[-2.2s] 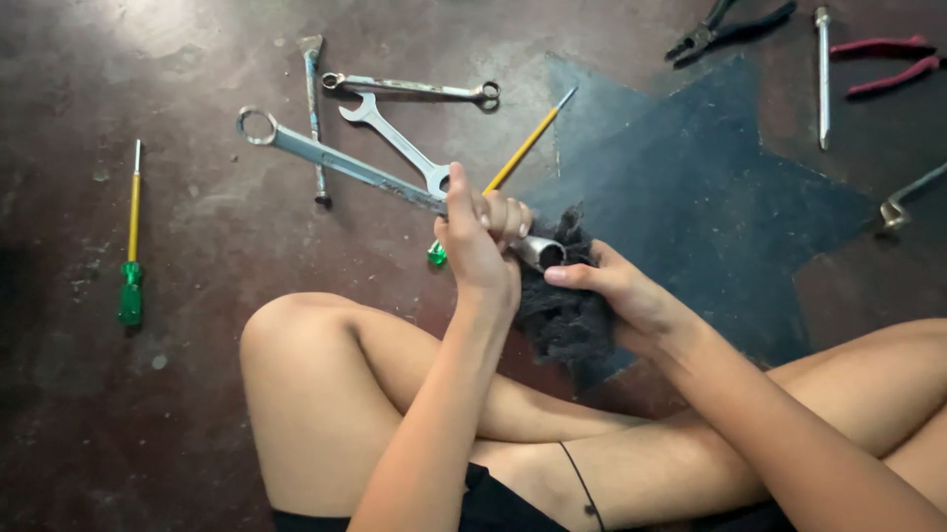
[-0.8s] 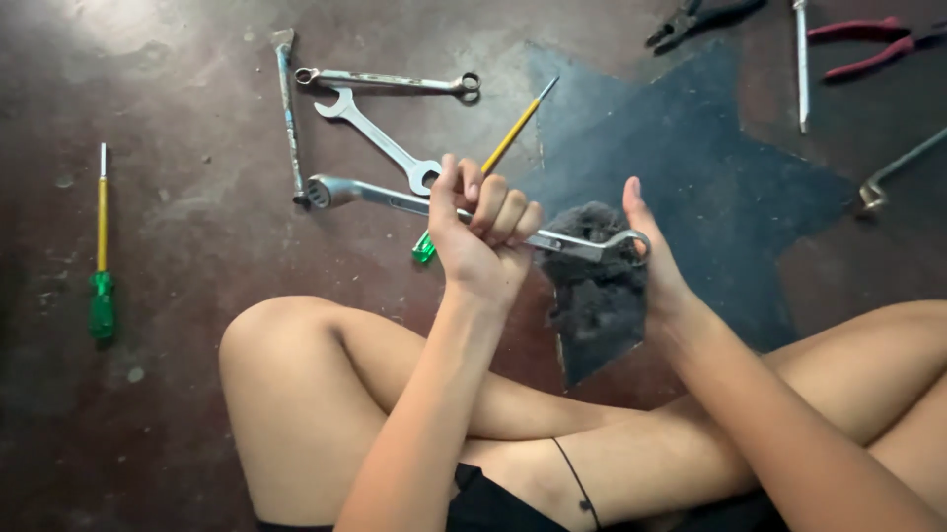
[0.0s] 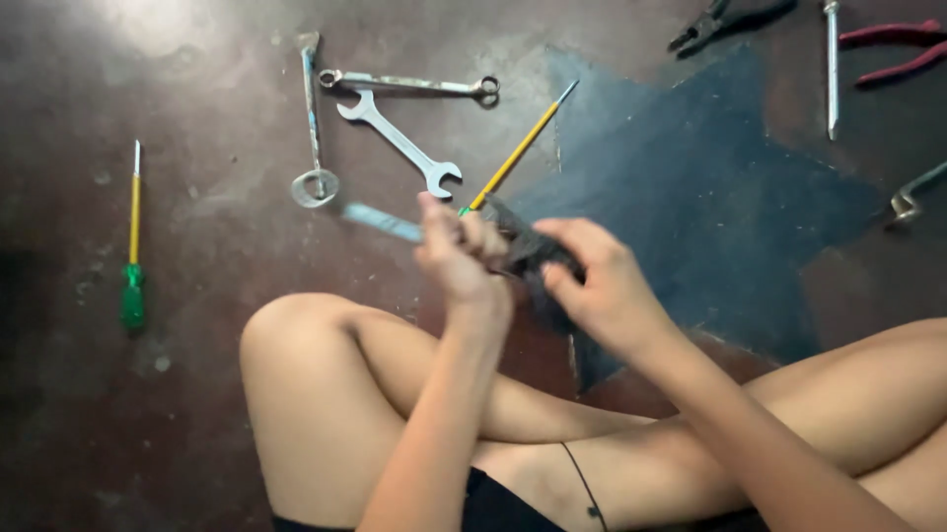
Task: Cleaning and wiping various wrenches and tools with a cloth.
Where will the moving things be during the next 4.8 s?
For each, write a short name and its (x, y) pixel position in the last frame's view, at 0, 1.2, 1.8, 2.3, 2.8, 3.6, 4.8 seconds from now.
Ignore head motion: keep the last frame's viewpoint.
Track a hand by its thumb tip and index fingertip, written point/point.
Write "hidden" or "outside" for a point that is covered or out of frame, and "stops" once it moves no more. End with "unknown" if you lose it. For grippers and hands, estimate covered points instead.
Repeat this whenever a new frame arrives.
long silver offset ring wrench: (441, 239) (484, 228) (605, 255) (608, 247) (618, 255) (607, 236) (625, 225)
dark grey cloth: (539, 266) (584, 247) (580, 247) (583, 244) (546, 276) (600, 214) (598, 231)
left hand: (419, 199)/(452, 237) (359, 181)/(403, 211) (527, 235)/(518, 247) (522, 254)/(513, 262) (527, 291)/(516, 282) (564, 287)/(559, 305) (580, 278)/(547, 271)
right hand: (550, 268)/(545, 223) (587, 242)/(596, 215) (597, 266)/(576, 240) (589, 269)/(574, 234) (561, 286)/(548, 255) (636, 237)/(620, 210) (620, 210)/(623, 198)

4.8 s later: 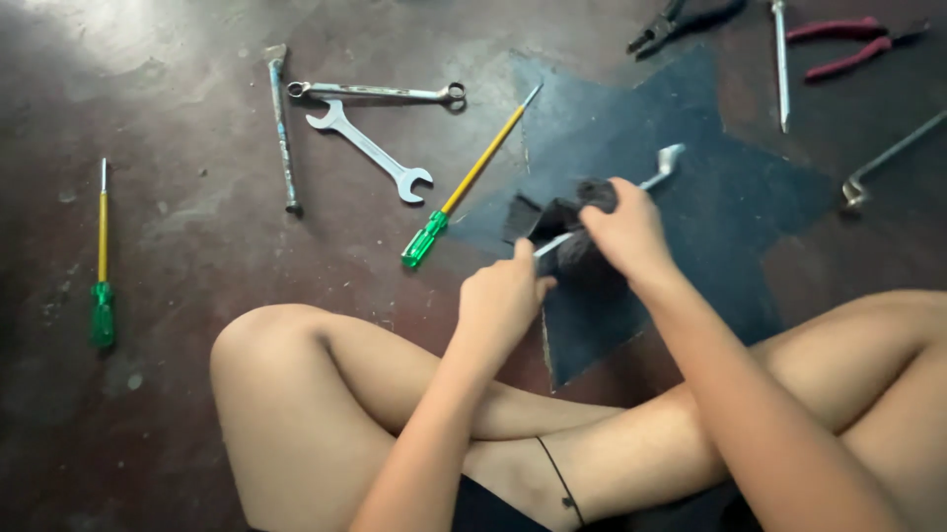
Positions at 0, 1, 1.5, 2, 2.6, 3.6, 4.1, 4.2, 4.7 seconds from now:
long silver offset ring wrench: (595, 222) (600, 144) (568, 194) (601, 231) (593, 223) (580, 219) (558, 216) (561, 211) (582, 243)
dark grey cloth: (570, 229) (728, 154) (608, 206) (559, 246) (578, 237) (556, 251) (566, 236) (586, 221) (567, 242)
left hand: (554, 275)/(523, 270) (551, 250)/(576, 281) (532, 273)/(546, 275) (517, 281)/(539, 278) (499, 258)/(530, 246) (537, 272)/(521, 280) (525, 249)/(508, 247) (526, 245)/(515, 249) (553, 270)/(522, 271)
right hand: (590, 208)/(593, 196) (773, 143)/(827, 109) (613, 188)/(611, 169) (569, 242)/(568, 218) (572, 222)/(583, 202) (545, 246)/(545, 215) (559, 229)/(547, 206) (584, 202)/(586, 183) (586, 221)/(599, 199)

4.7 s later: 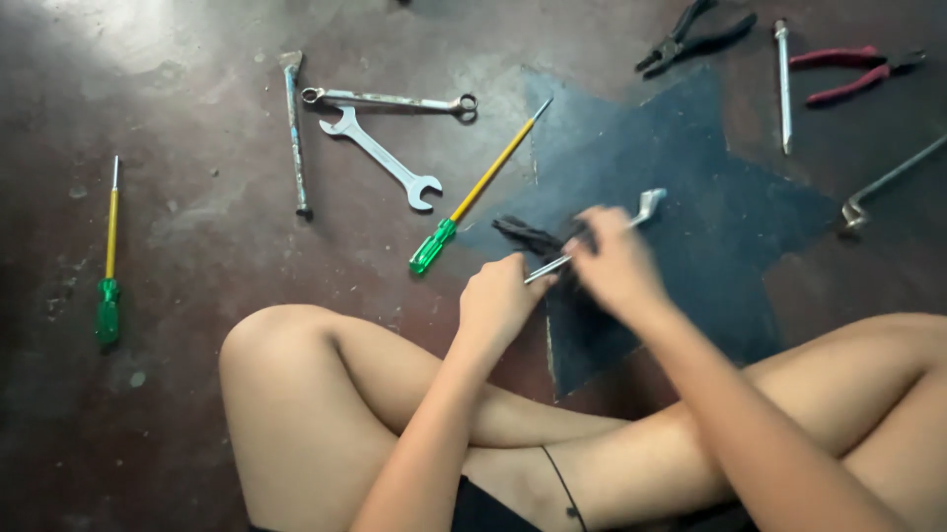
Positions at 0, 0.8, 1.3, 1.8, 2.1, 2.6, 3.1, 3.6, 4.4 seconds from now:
long silver offset ring wrench: (580, 253) (578, 239) (578, 238) (572, 235) (565, 243) (578, 245) (577, 258) (580, 242) (581, 255)
dark grey cloth: (565, 251) (547, 258) (550, 263) (570, 236) (563, 249) (595, 240) (563, 246) (549, 244) (559, 249)
left hand: (552, 278)/(521, 279) (541, 282)/(524, 296) (533, 289)/(520, 295) (543, 272)/(516, 277) (536, 259)/(522, 265) (535, 271)/(525, 276) (549, 285)/(519, 278) (529, 260)/(528, 264) (551, 274)/(528, 300)
right hand: (585, 231)/(598, 210) (576, 250)/(565, 220) (551, 272)/(537, 243) (586, 230)/(583, 204) (577, 248)/(567, 218) (607, 234)/(604, 205) (602, 249)/(601, 219) (565, 257)/(562, 227) (576, 259)/(565, 233)

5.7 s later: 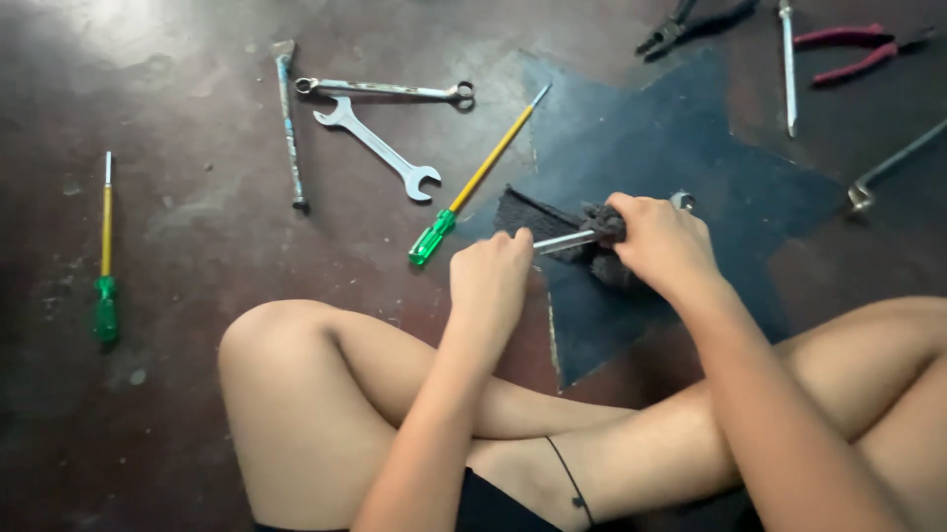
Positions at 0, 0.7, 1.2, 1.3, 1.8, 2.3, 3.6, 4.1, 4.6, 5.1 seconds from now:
long silver offset ring wrench: (589, 236) (596, 218) (593, 227) (595, 230) (586, 233) (588, 239) (592, 233) (611, 252) (561, 240) (555, 239)
dark grey cloth: (589, 239) (576, 226) (560, 219) (565, 213) (575, 216) (537, 243) (534, 250) (567, 271) (566, 237) (567, 237)
left hand: (525, 267)/(516, 249) (542, 231)/(542, 248) (534, 235)/(535, 276) (533, 232)/(534, 276) (525, 233)/(533, 273) (523, 239)/(530, 280) (506, 243)/(514, 271) (531, 207)/(537, 257) (485, 174)/(501, 223) (468, 175)/(483, 216)
right hand: (614, 233)/(611, 216) (578, 202)/(589, 189) (549, 251)/(564, 205) (579, 225)/(577, 204) (595, 202)/(594, 192) (551, 255)/(546, 235) (534, 270)/(526, 237) (552, 227)/(552, 225) (572, 255)/(576, 211) (593, 252)/(594, 209)

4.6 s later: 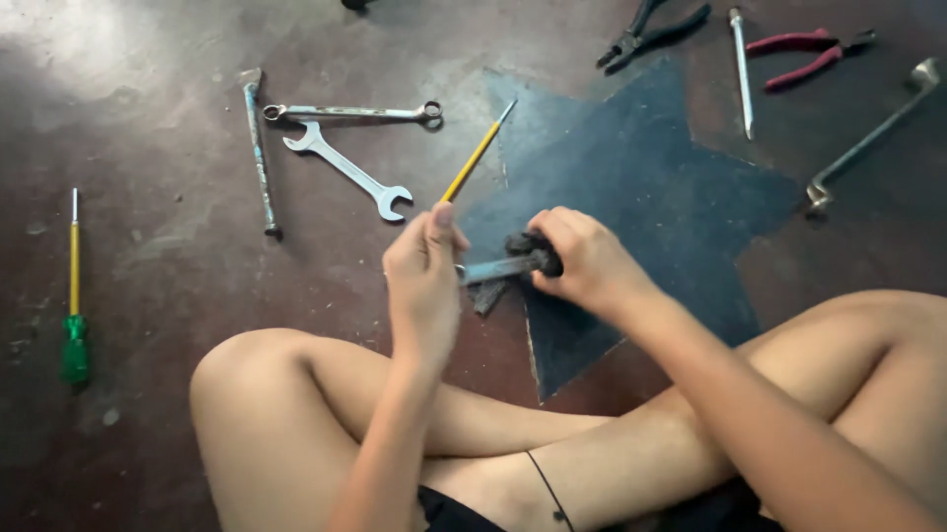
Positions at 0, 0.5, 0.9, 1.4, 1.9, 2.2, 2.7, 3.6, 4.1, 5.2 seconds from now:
long silver offset ring wrench: (521, 265) (516, 263) (515, 257) (517, 255) (601, 216) (586, 216) (534, 259) (568, 234) (564, 266) (564, 239)
dark grey cloth: (530, 259) (532, 258) (549, 251) (544, 248) (523, 251) (529, 248) (540, 230) (513, 264) (504, 289) (537, 249)
left hand: (441, 206)/(462, 251) (426, 208)/(445, 245) (417, 205)/(440, 242) (414, 205)/(437, 239) (497, 222)/(511, 258) (490, 224)/(501, 262) (471, 235)/(470, 278) (485, 236)/(506, 262) (483, 246)/(490, 277) (487, 229)/(494, 260)
right hand: (537, 276)/(537, 233) (558, 271)/(555, 230) (552, 266)/(548, 225) (565, 261)/(567, 221) (521, 273)/(516, 233) (514, 258)/(523, 224) (566, 257)/(566, 220) (518, 275)/(504, 238) (519, 286)/(499, 262) (544, 249)/(543, 214)

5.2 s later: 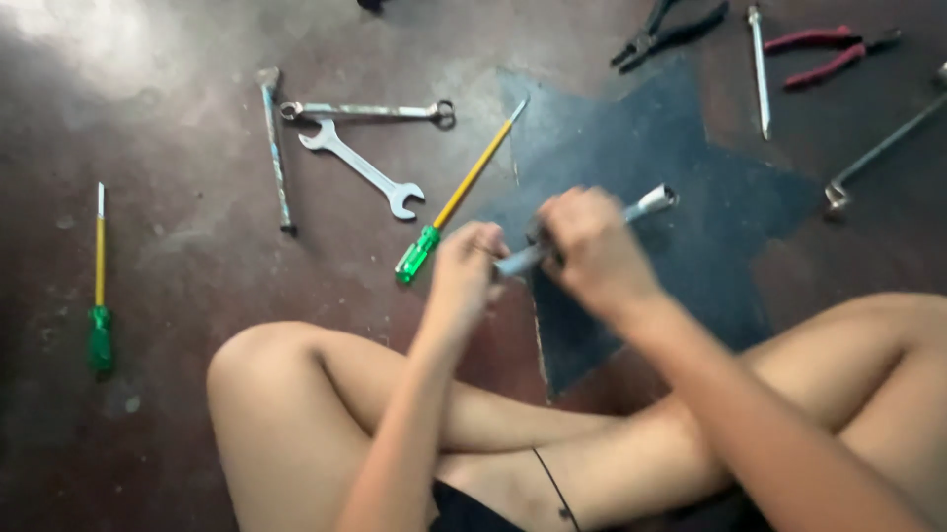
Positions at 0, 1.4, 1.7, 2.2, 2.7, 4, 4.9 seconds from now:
long silver offset ring wrench: (574, 235) (557, 262) (578, 222) (561, 247) (558, 261) (567, 253) (557, 246)
dark grey cloth: (547, 245) (552, 247) (532, 244) (537, 257) (521, 279) (525, 265) (544, 247)
left hand: (498, 225)/(504, 256) (524, 293)/(512, 311) (541, 271)/(533, 294) (524, 289)/(504, 302) (524, 282)/(513, 298) (545, 312)/(521, 313) (495, 218)/(545, 261)
right hand: (554, 245)/(554, 210) (598, 245)/(578, 223) (564, 245)/(550, 218) (558, 259)/(536, 238) (550, 279)/(530, 249) (547, 290)/(521, 272) (556, 249)/(545, 230)

